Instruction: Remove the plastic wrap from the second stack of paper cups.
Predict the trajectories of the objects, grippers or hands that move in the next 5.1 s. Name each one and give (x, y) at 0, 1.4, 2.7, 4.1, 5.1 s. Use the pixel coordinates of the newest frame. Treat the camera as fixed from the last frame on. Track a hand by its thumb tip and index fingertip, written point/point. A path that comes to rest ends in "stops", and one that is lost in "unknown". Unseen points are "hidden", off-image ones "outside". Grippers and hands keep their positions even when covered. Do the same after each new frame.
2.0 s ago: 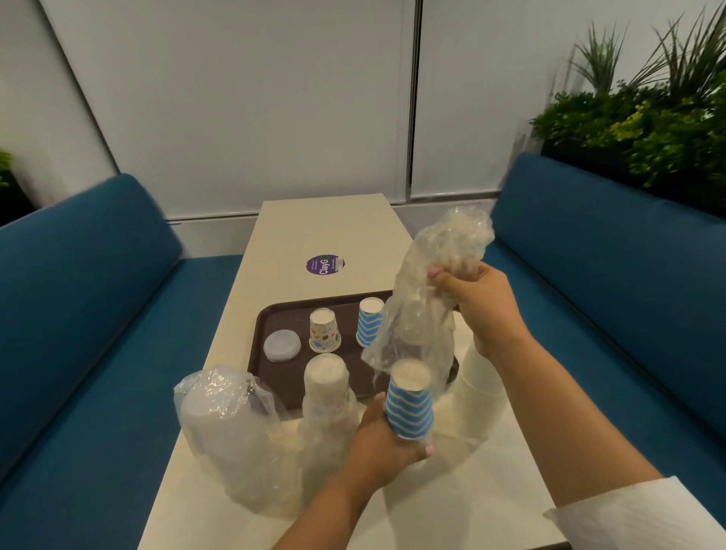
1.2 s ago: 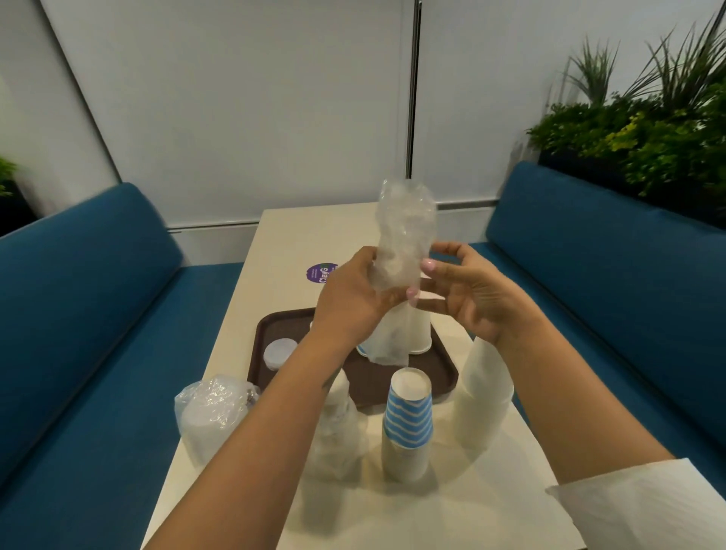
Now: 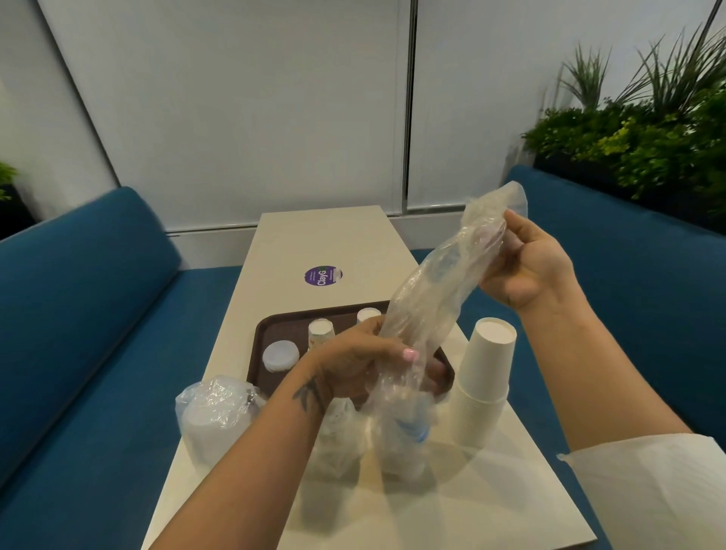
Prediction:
long clear plastic sleeve: (437, 301) (419, 288) (378, 306) outside outside
left hand: (417, 368)/(435, 344) (337, 300)/(335, 282) (285, 335)/(298, 315) unknown
right hand: (500, 213)/(472, 206) (491, 271)/(486, 265) (475, 298)/(460, 277) (35, 546)/outside outside

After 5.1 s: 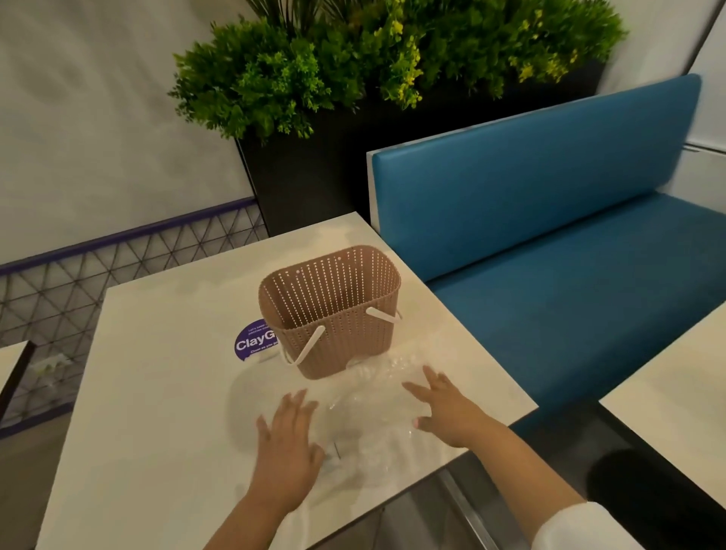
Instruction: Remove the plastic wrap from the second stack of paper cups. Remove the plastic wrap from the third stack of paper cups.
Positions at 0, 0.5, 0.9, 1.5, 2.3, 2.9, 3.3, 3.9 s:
long clear plastic sleeve: (369, 414) (370, 411) (395, 397) hidden hidden hidden hidden hidden
left hand: (315, 454)/(317, 416) (349, 466)/(342, 433) (370, 410)/(364, 383) (623, 280)/(625, 241) outside outside outside outside
right hand: (411, 417)/(402, 376) (419, 435)/(400, 402) (426, 368)/(422, 354) (693, 302)/(711, 253) outside outside outside outside

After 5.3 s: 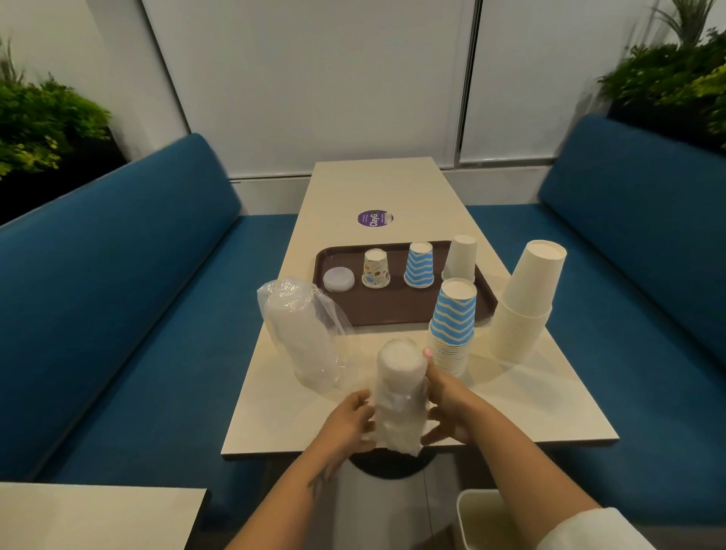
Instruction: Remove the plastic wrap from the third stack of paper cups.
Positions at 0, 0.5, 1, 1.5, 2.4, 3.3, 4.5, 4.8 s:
crumpled clear plastic cup wrap: (400, 403) (399, 392) (393, 379) (392, 371) (376, 376) (386, 386) (366, 351) (350, 369)
stack of colorful patterned paper cups: (400, 388) (402, 381) (396, 361) (396, 355) (374, 356) (389, 370) (391, 334) (390, 337)
left hand: (373, 405)/(381, 395) (371, 392)/(382, 397) (365, 372)/(386, 396) (363, 368)/(388, 382) (359, 372)/(381, 370) (346, 366)/(360, 376) (356, 252)/(355, 255) (346, 275)/(342, 275)
right hand: (420, 351)/(406, 379) (399, 420)/(383, 377) (384, 403)/(387, 356) (388, 395)/(392, 369) (411, 390)/(391, 360) (383, 377)/(387, 362) (405, 389)/(410, 398) (381, 380)/(403, 355)

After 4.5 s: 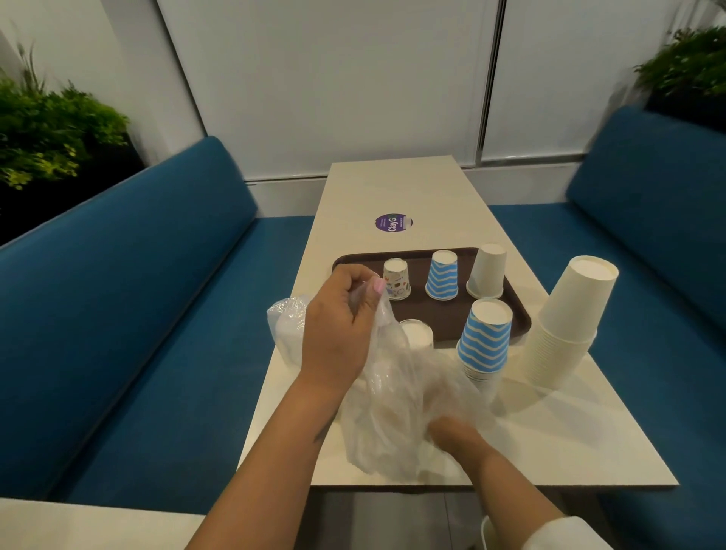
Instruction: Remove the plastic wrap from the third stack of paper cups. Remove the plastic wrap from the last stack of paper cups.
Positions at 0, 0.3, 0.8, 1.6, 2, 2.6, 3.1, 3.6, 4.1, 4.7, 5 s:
crumpled clear plastic cup wrap: (391, 399) (372, 423) (356, 443) (381, 518) outside outside outside outside outside hidden hidden
left hand: (379, 278)/(377, 280) (367, 303)/(362, 303) (371, 328)/(362, 321) (406, 412)/(345, 352) (272, 496)/(281, 477) outside outside outside outside (219, 409)/(202, 381) (276, 341)/(244, 318)
right hand: (429, 420)/(436, 432) (403, 409)/(428, 380) (407, 406)/(428, 379) (363, 411)/(372, 384) (295, 368)/(291, 365) outside/(48, 544) outside outside outside/(18, 537) (254, 371)/(252, 351) (309, 330)/(316, 299)

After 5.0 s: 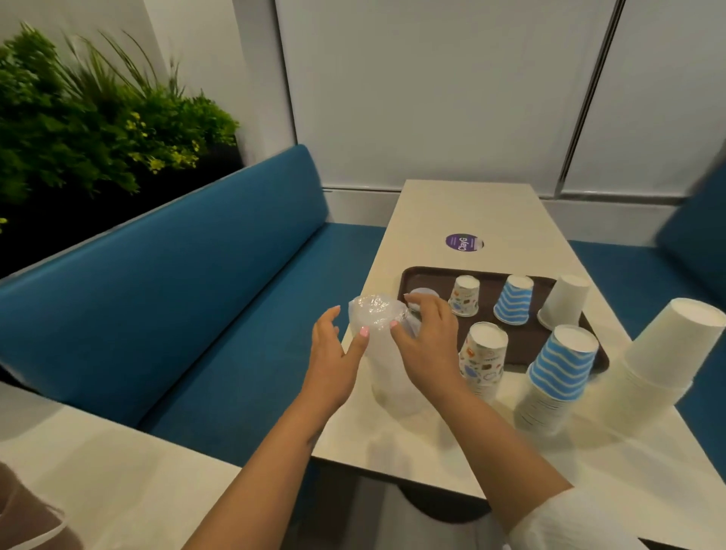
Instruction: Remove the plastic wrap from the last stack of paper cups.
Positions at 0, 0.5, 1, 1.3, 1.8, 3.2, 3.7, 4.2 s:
wide clear plastic bag: (386, 346) (380, 348) (376, 361) (373, 358) (369, 352) (358, 357) (356, 359) (353, 343)
stack of translucent plastic lids: (388, 361) (380, 362) (371, 357) (370, 361) (367, 354) (361, 363) (368, 364) (371, 361)
left hand: (367, 327)/(339, 303) (393, 339)/(368, 294) (378, 343)/(374, 301) (374, 339)/(373, 301) (369, 346)/(369, 310) (329, 330)/(359, 340) (331, 340)/(343, 348) (317, 321)/(345, 323)
right hand: (396, 323)/(404, 296) (399, 309)/(385, 317) (413, 386)/(406, 376) (396, 347)/(405, 360) (388, 337)/(380, 329) (375, 334)/(366, 334) (373, 347)/(368, 344) (378, 344)/(374, 333)

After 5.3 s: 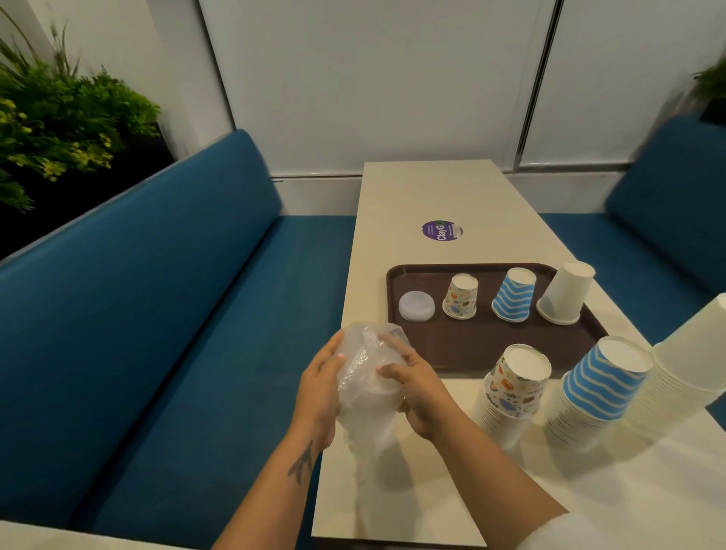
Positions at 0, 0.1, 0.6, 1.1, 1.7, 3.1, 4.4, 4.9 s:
wide clear plastic bag: (369, 383) (368, 382) (365, 386) (366, 380) (324, 395) (325, 356) (311, 366) (316, 339)
stack of translucent plastic lids: (373, 399) (373, 399) (373, 402) (370, 397) (383, 394) (387, 392) (422, 391) (424, 391)
left hand: (344, 349)/(345, 329) (355, 337)/(346, 336) (331, 345)/(336, 361) (327, 343)/(344, 351) (296, 363)/(325, 380) (350, 409)/(345, 403) (362, 383)/(382, 388) (340, 372)/(341, 371)
right hand: (376, 373)/(372, 336) (377, 371)/(372, 336) (375, 341)/(364, 341) (382, 363)/(370, 346) (390, 363)/(379, 344) (389, 358)/(389, 353) (426, 350)/(415, 331) (417, 340)/(414, 323)

